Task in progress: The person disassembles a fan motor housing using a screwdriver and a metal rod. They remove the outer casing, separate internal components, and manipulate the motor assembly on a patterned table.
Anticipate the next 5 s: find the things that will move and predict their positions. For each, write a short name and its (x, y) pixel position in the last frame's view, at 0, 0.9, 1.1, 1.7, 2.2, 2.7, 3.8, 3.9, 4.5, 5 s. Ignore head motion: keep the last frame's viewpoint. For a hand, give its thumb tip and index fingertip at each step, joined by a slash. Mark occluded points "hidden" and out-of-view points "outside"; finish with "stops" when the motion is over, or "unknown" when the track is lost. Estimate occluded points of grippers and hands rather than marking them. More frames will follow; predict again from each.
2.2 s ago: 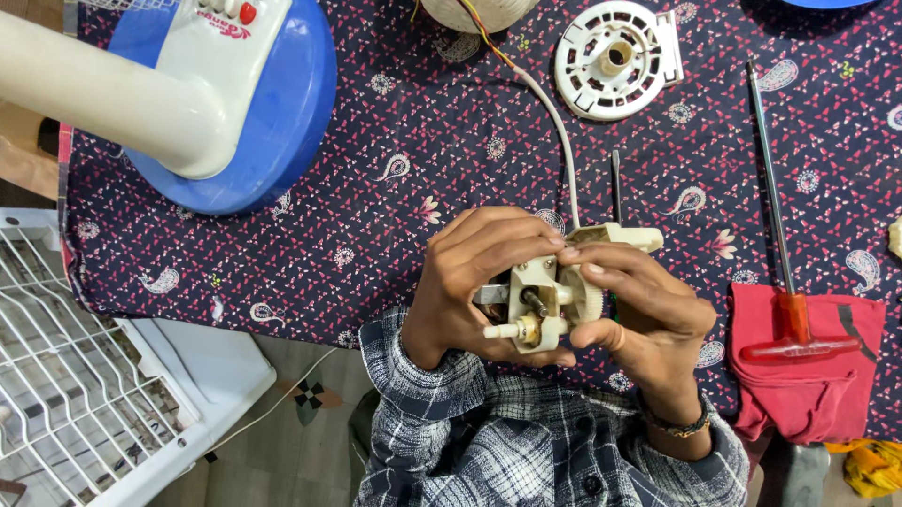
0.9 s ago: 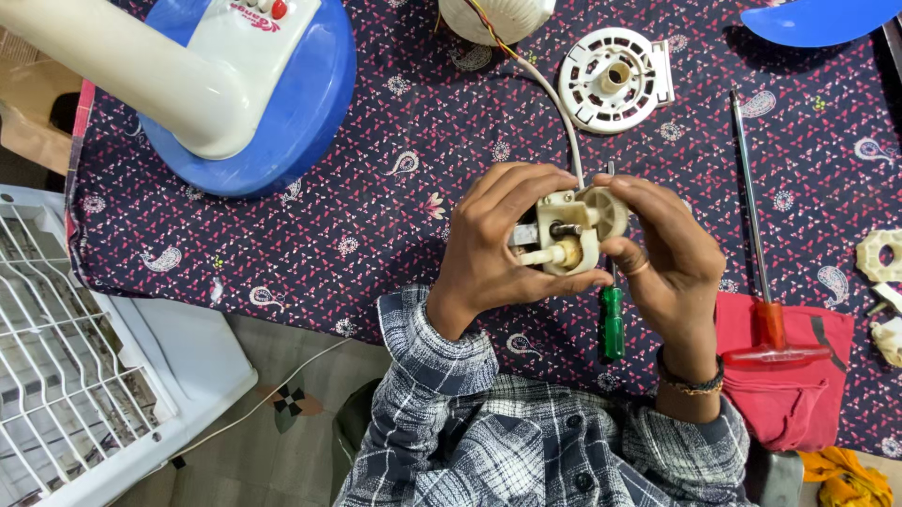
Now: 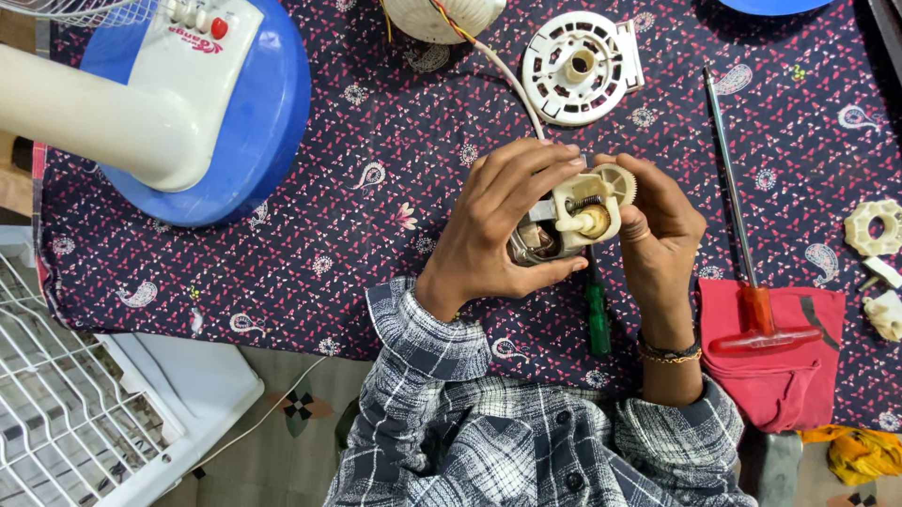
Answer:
metal fan motor with cream plastic gearbox: (561, 218) (551, 213) (553, 217) (547, 246) (557, 259) (492, 223) (501, 195) (513, 200) (502, 191) (502, 190)
small white plastic pin: (572, 224) (566, 227) (568, 230) (575, 283) (592, 320) hidden (500, 258) (505, 260) hidden hidden
left hand: (583, 266)/(579, 163) (536, 250)/(530, 239) (512, 236)/(505, 226) (481, 237)/(480, 226) (496, 224)/(503, 215) (404, 167)/(422, 152) (516, 180)/(519, 164) (515, 179)/(520, 162) (524, 190)/(527, 175) (521, 192)/(521, 178)
right hand: (622, 211)/(624, 157) (615, 211)/(622, 159) (617, 212)/(619, 161) (636, 242)/(620, 208) (640, 256)/(592, 261) (549, 241)/(533, 247) (545, 207)/(546, 198) (549, 223)/(547, 210) (542, 220)/(549, 228) (540, 220)/(550, 234)

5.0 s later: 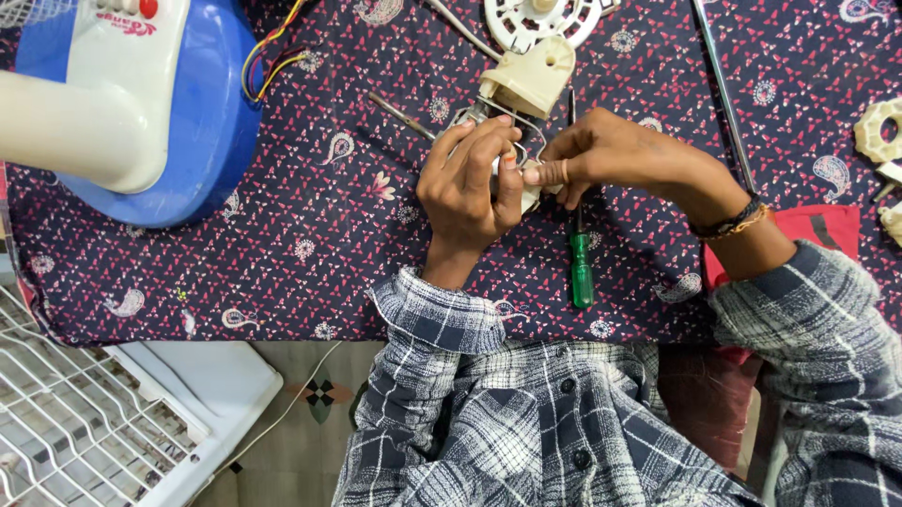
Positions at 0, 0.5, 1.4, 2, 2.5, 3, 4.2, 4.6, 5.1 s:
small white plastic pin: hidden hidden hidden (481, 227) (486, 228) (491, 228) (538, 294) (504, 270) (467, 233)
left hand: (506, 148)/(504, 132) (507, 149)/(507, 136) (508, 153)/(508, 140) (472, 144)/(473, 132) (563, 241)/(567, 224) (490, 242)/(480, 231) (502, 300)/(504, 286) (469, 285)/(470, 272) (444, 257)/(438, 247)
right hand: (533, 176)/(547, 189) (548, 188)/(540, 182) (541, 188)/(540, 191) (512, 177)/(532, 208) (614, 179)/(547, 210) (634, 212)/(630, 206) (565, 305)/(558, 280) (580, 278)/(576, 261) (526, 217)/(552, 173)

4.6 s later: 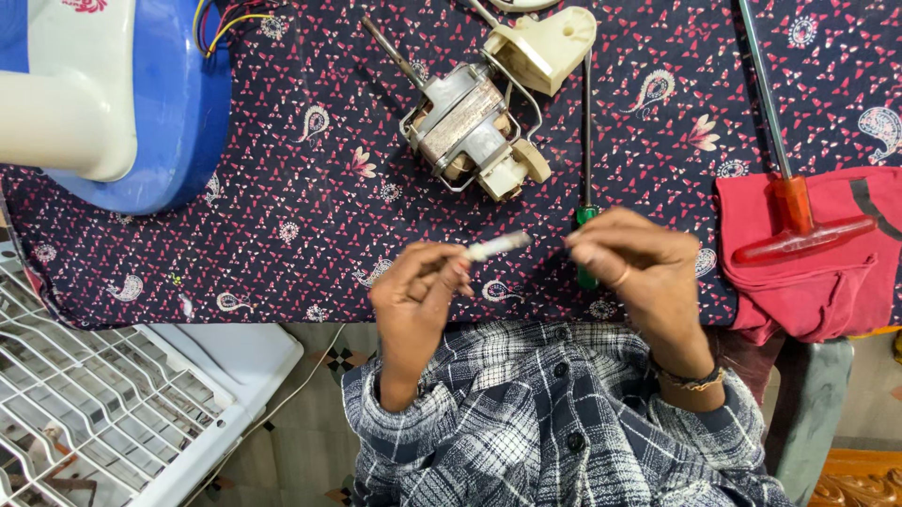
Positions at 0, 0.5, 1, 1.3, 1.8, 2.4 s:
metal fan motor with cream plastic gearbox: (462, 127) (462, 121) (475, 95) stops
small white plastic pin: (496, 246) (460, 207) (532, 201) (630, 203) (622, 214) hidden
red cloth: (812, 258) (812, 258) (812, 258) (798, 238) outside (592, 302)
left hand: (459, 263)/(460, 249) (436, 234)/(430, 223) (508, 221)/(514, 188) (596, 205)/(611, 192) (586, 221)/(607, 200) (594, 254)/(597, 247)
right hand: (577, 254)/(573, 235) (517, 188)/(545, 138) (736, 151)/(753, 135) (852, 236)/outside (799, 275)/(881, 235) (611, 276)/(609, 257)

